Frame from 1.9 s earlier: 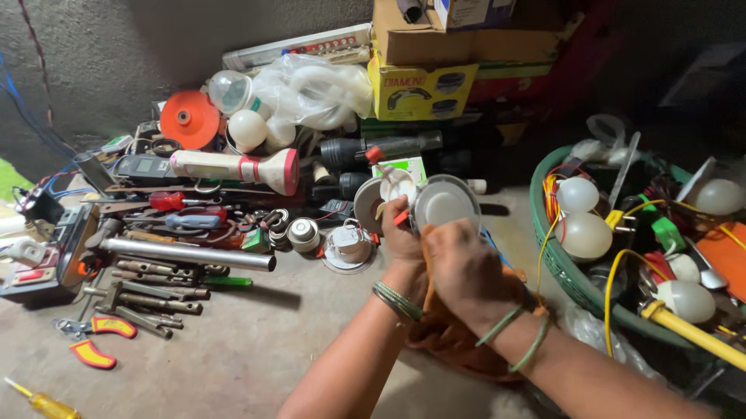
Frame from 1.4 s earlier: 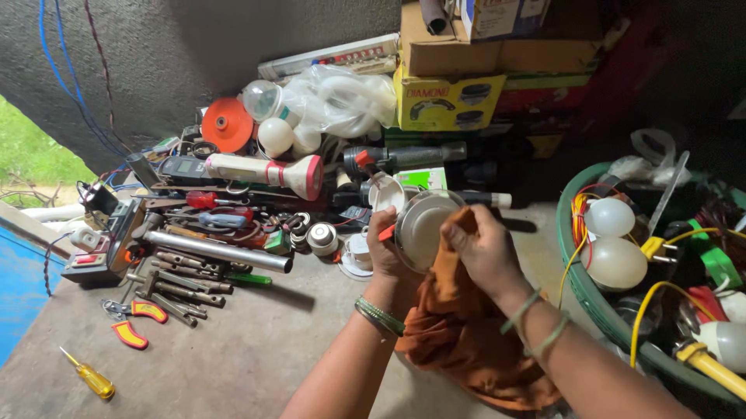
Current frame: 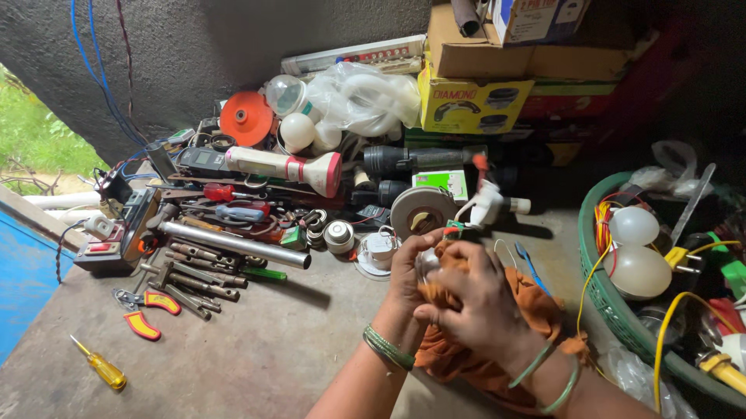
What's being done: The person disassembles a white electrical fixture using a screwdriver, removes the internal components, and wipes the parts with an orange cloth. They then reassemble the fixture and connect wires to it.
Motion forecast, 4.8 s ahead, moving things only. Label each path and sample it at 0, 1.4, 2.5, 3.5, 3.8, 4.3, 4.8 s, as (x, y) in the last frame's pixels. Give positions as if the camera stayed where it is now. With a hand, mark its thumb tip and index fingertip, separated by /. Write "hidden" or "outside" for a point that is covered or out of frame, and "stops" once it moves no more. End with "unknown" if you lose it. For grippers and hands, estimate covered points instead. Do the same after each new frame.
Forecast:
white round downlight with orange clips: (436, 256) (401, 222) (379, 239) (338, 215) (337, 220) (338, 209) (354, 218)
orange cloth: (484, 332) (478, 343) (475, 353) stops
left hand: (425, 242)/(448, 234) (336, 192)/(389, 187) (334, 219)/(368, 189) (306, 207)/(309, 196) (311, 212)/(310, 198) (328, 219)/(314, 196) (445, 228)/(444, 197)
right hand: (418, 315)/(434, 274) (504, 321)/(510, 276) (393, 238)/(398, 197) (349, 225)/(320, 198) (349, 241)/(315, 204) (352, 252)/(324, 198) (457, 258)/(447, 212)

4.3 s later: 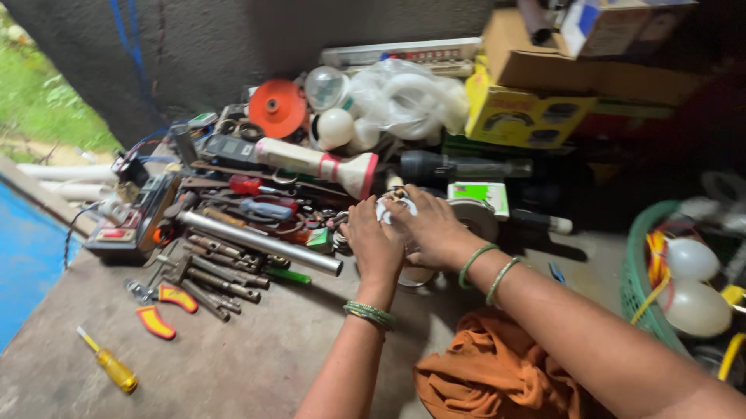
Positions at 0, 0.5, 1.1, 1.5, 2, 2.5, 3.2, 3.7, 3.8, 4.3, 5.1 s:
white round downlight with orange clips: (394, 213) (410, 224) stops
coil of red and yellow wire: (656, 258) (656, 258) (650, 241) (646, 235) (633, 251) (638, 243) (592, 89) (467, 300) (486, 299) (453, 280) (453, 280)
white LED bulb: (690, 260) (690, 260) (690, 260) (690, 260) (697, 256) outside outside outside outside outside outside
left hand: (385, 223)/(371, 197) (532, 249)/(533, 215) (716, 274)/(708, 233) (723, 270)/(727, 237) (710, 284)/(687, 237) (700, 241)/(694, 213) (721, 110)/(725, 55) (547, 275)/(546, 277) (552, 277)/(552, 273) outside/(741, 265) outside/(711, 277)
right hand: (410, 261)/(385, 201) (536, 282)/(527, 229) outside outside (727, 278)/(725, 242) outside outside outside outside outside outside

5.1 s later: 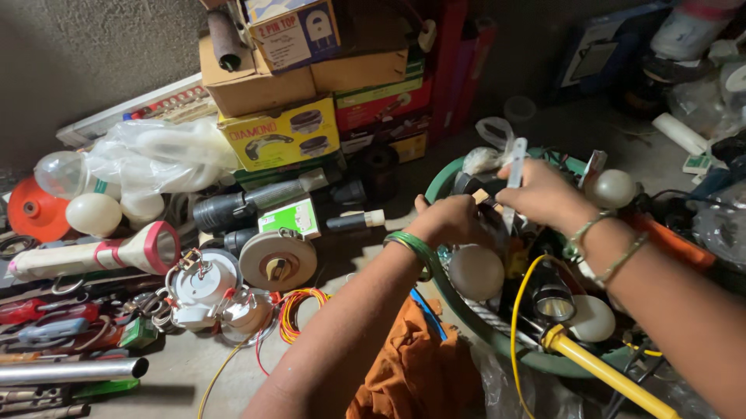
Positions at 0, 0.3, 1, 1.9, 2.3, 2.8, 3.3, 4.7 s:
orange cloth: (417, 370) (417, 370) (417, 370) (360, 387) (350, 362) (359, 306) (317, 322) (354, 297)
steel ruler: (514, 180) (528, 182) (537, 199) (494, 193) stops
white round downlight with orange clips and driver box: hidden hidden (504, 190) (248, 314) (318, 284) (329, 287) hidden hidden
left hand: (499, 247)/(476, 229) (486, 243)/(473, 227) (491, 180)/(476, 193) (229, 293)/(261, 295) (286, 280)/(326, 285) (353, 303)/(342, 269) (303, 292)/(333, 274) (292, 291)/(304, 257)
right hand: (499, 196)/(499, 178) (511, 199)/(514, 182) (548, 192)/(563, 167) outside/(331, 383) (349, 341)/(350, 302) (329, 314)/(340, 282) (315, 314)/(328, 276) (343, 287)/(331, 268)

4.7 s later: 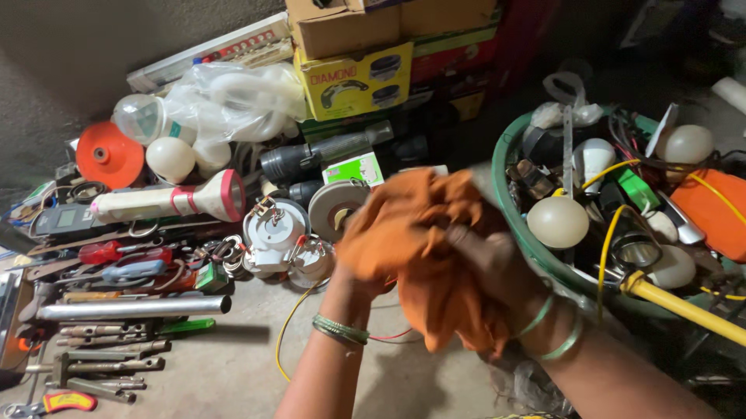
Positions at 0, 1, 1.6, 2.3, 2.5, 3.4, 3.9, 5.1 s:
orange cloth: (422, 247) (448, 233) (437, 286) (465, 347) (465, 363) stops
white round downlight with orange clips and driver box: hidden (384, 220) (352, 216) (328, 211) (313, 213) (363, 241) (353, 239) (337, 238)
blue toothbrush: (473, 245) (473, 245) (473, 245) (473, 245) (473, 245) (396, 224) (393, 229) (385, 234)
left hand: (385, 228)/(392, 198) (353, 204)/(393, 187) (307, 205)/(346, 179) (274, 209)/(338, 171) (258, 213)/(324, 171) (318, 231)/(375, 201) (305, 227)/(366, 197) (293, 215)/(353, 197)
right hand: (448, 221)/(432, 204) (454, 208)/(447, 192) (435, 243)/(420, 226) (466, 357)/(434, 324) (428, 308)/(415, 289) (412, 241)/(395, 216) (413, 245)/(387, 226) (405, 253)/(378, 236)

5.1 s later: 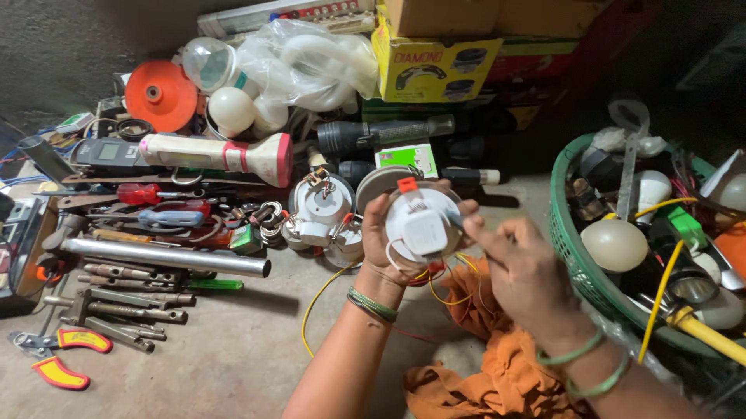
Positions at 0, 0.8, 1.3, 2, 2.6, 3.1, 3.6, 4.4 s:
white round downlight with orange clips and driver box: (422, 225) (418, 217) (422, 224) (428, 228) (428, 229) (430, 234) (432, 236) (439, 235)
blue toothbrush: (469, 229) (462, 257) (484, 248) (484, 271) (468, 280) (489, 270) (497, 274) (504, 275)
left hand: (380, 193)/(446, 186) (373, 191)/(437, 172) (378, 193)/(448, 180) (389, 189)/(457, 191) (394, 187)/(461, 199) (396, 192)/(459, 203) (400, 193)/(461, 206) (413, 192)/(468, 211)
right hand: (484, 252)/(463, 230) (481, 271)/(460, 250) (503, 267)/(475, 243) (508, 279)/(480, 255) (494, 300)/(467, 273) (508, 284)/(481, 259) (502, 288)/(482, 271) (500, 282)/(498, 267)

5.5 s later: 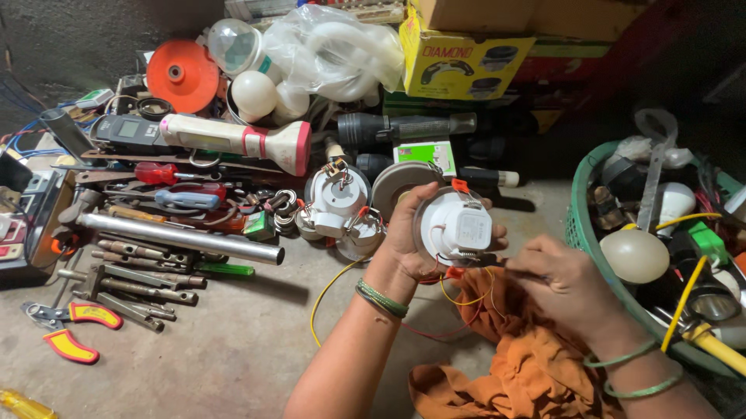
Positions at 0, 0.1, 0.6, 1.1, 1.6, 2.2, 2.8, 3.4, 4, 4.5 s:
white round downlight with orange clips and driver box: (456, 226) (453, 224) (456, 228) (453, 225) (452, 226) (451, 225) (439, 211) (454, 221) (438, 210) (444, 214)
blue toothbrush: (515, 272) (516, 273) (476, 271) (474, 269) (502, 266) (480, 264) (479, 259) (459, 256) (472, 258) (470, 264)
left hand: (432, 183)/(483, 204) (431, 183)/(481, 203) (435, 179)/(484, 206) (429, 180)/(483, 200) (430, 184)/(480, 203) (429, 180)/(482, 200) (398, 179)/(446, 173) (420, 187)/(465, 177) (382, 185)/(436, 174) (399, 179)/(452, 175)
right hand: (512, 278)/(508, 264) (504, 279)/(500, 268) (484, 282)/(484, 274) (483, 280)/(483, 269) (498, 275)/(497, 265) (482, 274)/(481, 262) (498, 275)/(494, 259) (471, 274)/(464, 259) (484, 281)/(479, 262) (477, 277)/(473, 259)

